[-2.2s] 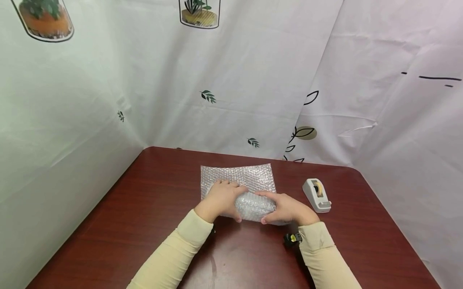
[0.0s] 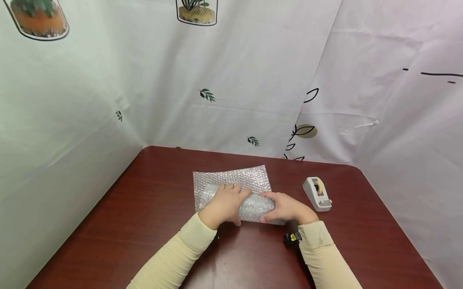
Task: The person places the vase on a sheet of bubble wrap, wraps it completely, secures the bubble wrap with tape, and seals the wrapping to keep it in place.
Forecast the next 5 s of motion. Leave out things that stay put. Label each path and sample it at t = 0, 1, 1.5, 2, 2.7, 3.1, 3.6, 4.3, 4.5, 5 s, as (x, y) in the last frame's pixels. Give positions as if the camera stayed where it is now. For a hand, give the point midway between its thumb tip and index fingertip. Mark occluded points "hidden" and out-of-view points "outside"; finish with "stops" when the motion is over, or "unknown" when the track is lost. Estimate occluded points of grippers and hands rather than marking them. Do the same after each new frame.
left hand: (243, 210) (244, 205) (242, 205) (243, 204) (241, 200) stops

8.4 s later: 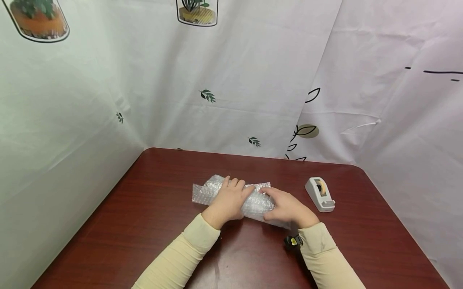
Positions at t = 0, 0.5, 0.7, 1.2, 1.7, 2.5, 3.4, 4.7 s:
bubble-wrapped vase: (242, 201) (243, 201) (243, 201) (241, 200) (241, 199) (241, 194) (241, 192) (244, 189)
left hand: (245, 202) (246, 203) (245, 204) (242, 204) (242, 203) (246, 200) (248, 197) (252, 194)

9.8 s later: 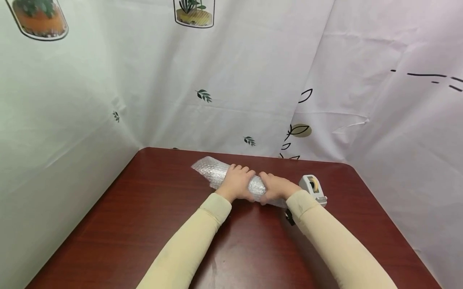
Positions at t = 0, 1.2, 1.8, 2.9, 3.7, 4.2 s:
right hand: (258, 192) (261, 191) (260, 194) (254, 191) (255, 192) (265, 182)

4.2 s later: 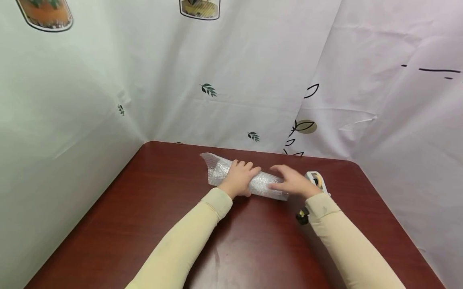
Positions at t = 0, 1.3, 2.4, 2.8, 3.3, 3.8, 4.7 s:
piece of clear tape: hidden (320, 191) (324, 195) (325, 196) (325, 197) (325, 198) (282, 189)
right hand: (268, 178) (322, 197) (326, 202) (325, 204) (326, 205) (326, 207) (281, 195)

